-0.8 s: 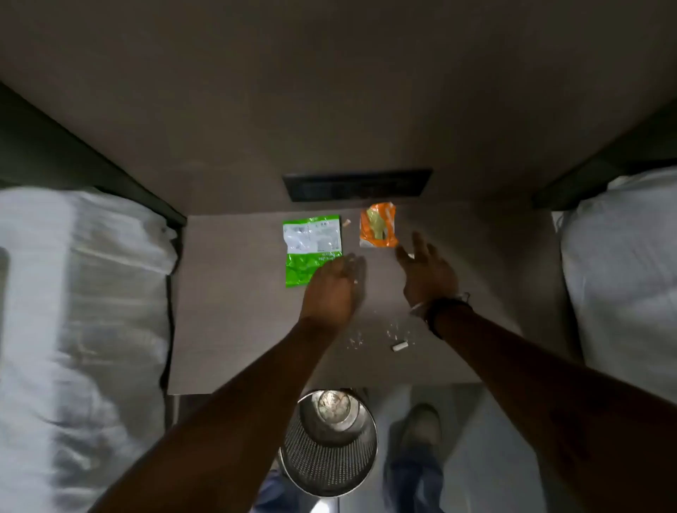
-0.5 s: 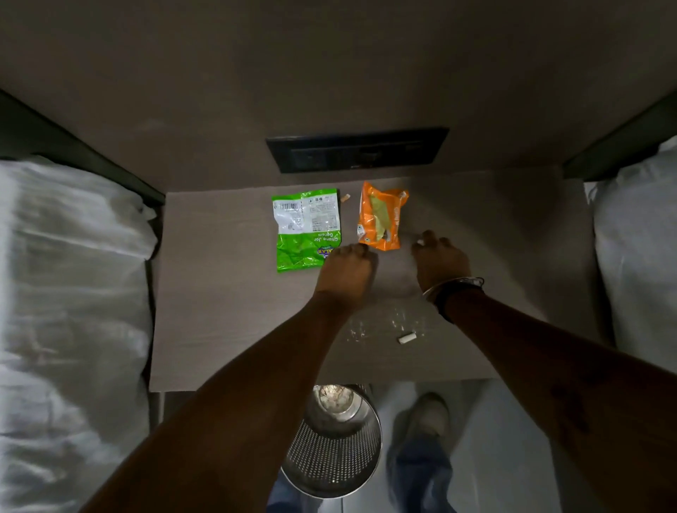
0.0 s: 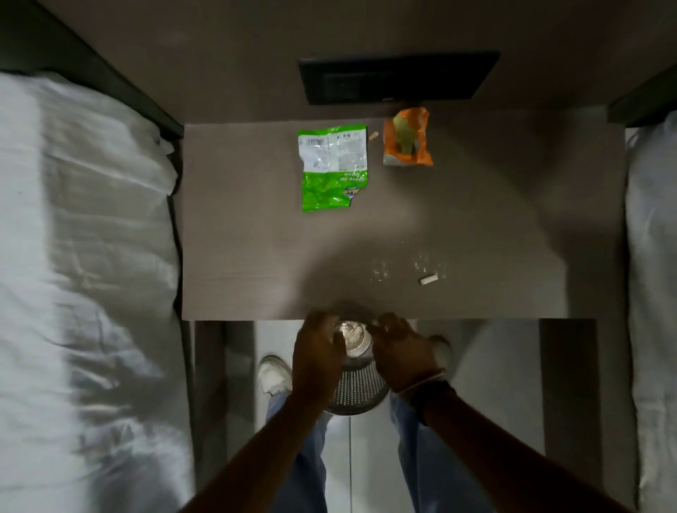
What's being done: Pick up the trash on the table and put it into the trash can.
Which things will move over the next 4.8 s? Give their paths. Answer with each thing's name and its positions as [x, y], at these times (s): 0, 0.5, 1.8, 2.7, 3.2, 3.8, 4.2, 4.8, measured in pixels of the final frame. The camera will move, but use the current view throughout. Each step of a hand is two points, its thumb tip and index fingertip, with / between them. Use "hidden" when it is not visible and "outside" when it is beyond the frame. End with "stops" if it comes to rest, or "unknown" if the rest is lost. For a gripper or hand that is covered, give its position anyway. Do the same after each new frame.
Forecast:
green snack packet: [333, 167] [333, 167] [319, 401] [333, 371] [339, 357] stops
orange snack wrapper: [407, 137] [407, 137] [356, 391] [353, 354] [351, 336] stops
white cigarette butt: [428, 279] [428, 279] [428, 279] [408, 291] hidden hidden hidden hidden
small pale scrap: [353, 303] [332, 361] hidden hidden hidden hidden hidden hidden
left hand: [336, 334]/[334, 319] [324, 286]/[321, 277] [304, 425]/[308, 424] [331, 305]/[328, 294] [367, 162]/[355, 156] [376, 134]/[366, 137] [368, 265]/[360, 276] [277, 350]/[277, 336]
right hand: [378, 344]/[368, 329] [373, 284]/[372, 264] [365, 394]/[364, 377] [396, 287]/[397, 284] [427, 268]/[428, 287] [404, 274]/[407, 273] [379, 292]/[383, 294] [325, 341]/[324, 343]

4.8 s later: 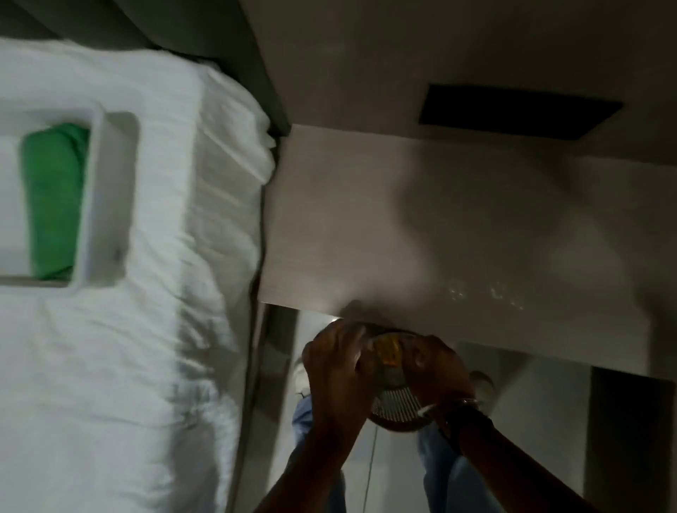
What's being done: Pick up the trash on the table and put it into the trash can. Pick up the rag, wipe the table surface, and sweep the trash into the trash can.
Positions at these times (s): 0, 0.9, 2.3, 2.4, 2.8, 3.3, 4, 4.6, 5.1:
green rag: [55, 201] [72, 200] [566, 296] [544, 297] [525, 300] [474, 309] [464, 412] [476, 428] [471, 422]
metal mesh trash can: [396, 389] [396, 389] [398, 374] [400, 370] [419, 374] [437, 379] [436, 375] [433, 381] [423, 382]
scattered ash crumbs: [482, 294] [482, 294] [482, 294] [482, 294] [455, 290] hidden hidden hidden hidden
left hand: [367, 343]/[365, 330] [51, 189]/[46, 195] [381, 418]/[370, 410] [379, 414]/[372, 408] [404, 407]/[395, 408] [416, 402]/[406, 404] [420, 413]/[404, 410] [401, 413]/[404, 420] [403, 422]/[404, 422]
right hand: [404, 345]/[401, 347] [94, 190]/[91, 178] [565, 297]/[576, 270] [537, 293]/[551, 274] [486, 294]/[508, 270] [449, 322]/[446, 291] [474, 430]/[458, 404] [454, 462]/[441, 432] [457, 389]/[447, 376]

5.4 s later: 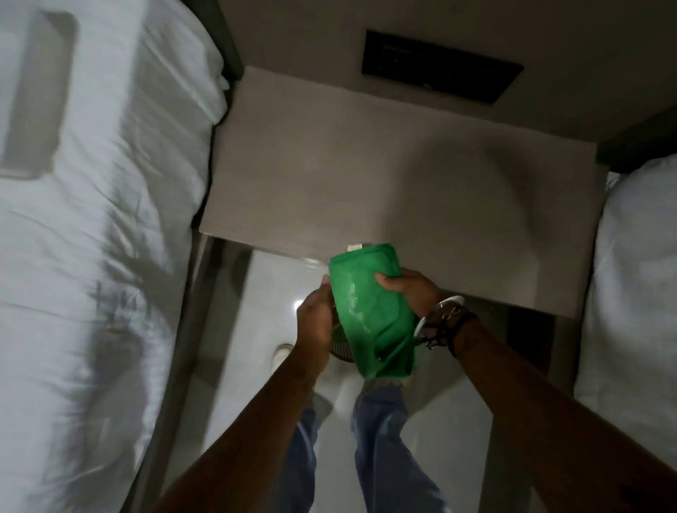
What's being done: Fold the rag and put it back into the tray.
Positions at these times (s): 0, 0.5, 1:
green rag: [372, 311] [198, 195] outside
left hand: [334, 281]/[350, 296] [172, 219]/[174, 203] outside
right hand: [375, 278]/[364, 280] [186, 140]/[181, 146] outside

